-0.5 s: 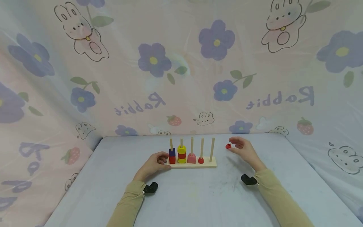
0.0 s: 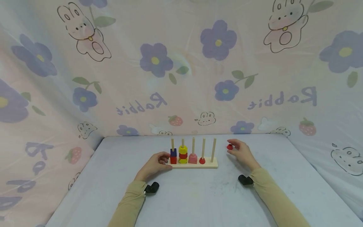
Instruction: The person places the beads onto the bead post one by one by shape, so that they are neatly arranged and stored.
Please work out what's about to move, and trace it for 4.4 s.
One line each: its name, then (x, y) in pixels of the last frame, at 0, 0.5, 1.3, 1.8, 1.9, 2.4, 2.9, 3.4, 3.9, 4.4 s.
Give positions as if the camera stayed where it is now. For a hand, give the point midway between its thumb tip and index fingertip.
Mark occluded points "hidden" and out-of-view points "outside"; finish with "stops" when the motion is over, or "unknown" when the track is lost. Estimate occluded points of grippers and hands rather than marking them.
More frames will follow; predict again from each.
red wooden bead: (230, 147) (229, 151) (230, 144) (219, 133) (216, 133) (205, 137) (204, 143) (203, 154) (203, 157) (203, 157)
right hand: (230, 147) (231, 149) (231, 145) (221, 134) (218, 134) (206, 139) (206, 144) (205, 155) (218, 153) (248, 147)

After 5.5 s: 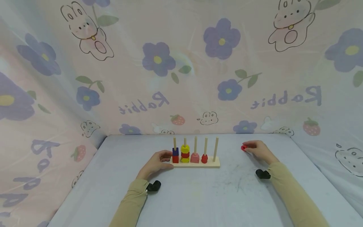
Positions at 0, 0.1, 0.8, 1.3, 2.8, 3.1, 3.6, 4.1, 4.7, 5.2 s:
red wooden bead: (244, 148) (244, 147) (244, 149) (244, 151) (238, 139) (228, 133) (210, 137) (208, 137) (207, 140) (207, 140)
right hand: (246, 147) (246, 147) (246, 150) (244, 151) (240, 141) (230, 135) (212, 138) (209, 138) (208, 141) (208, 141)

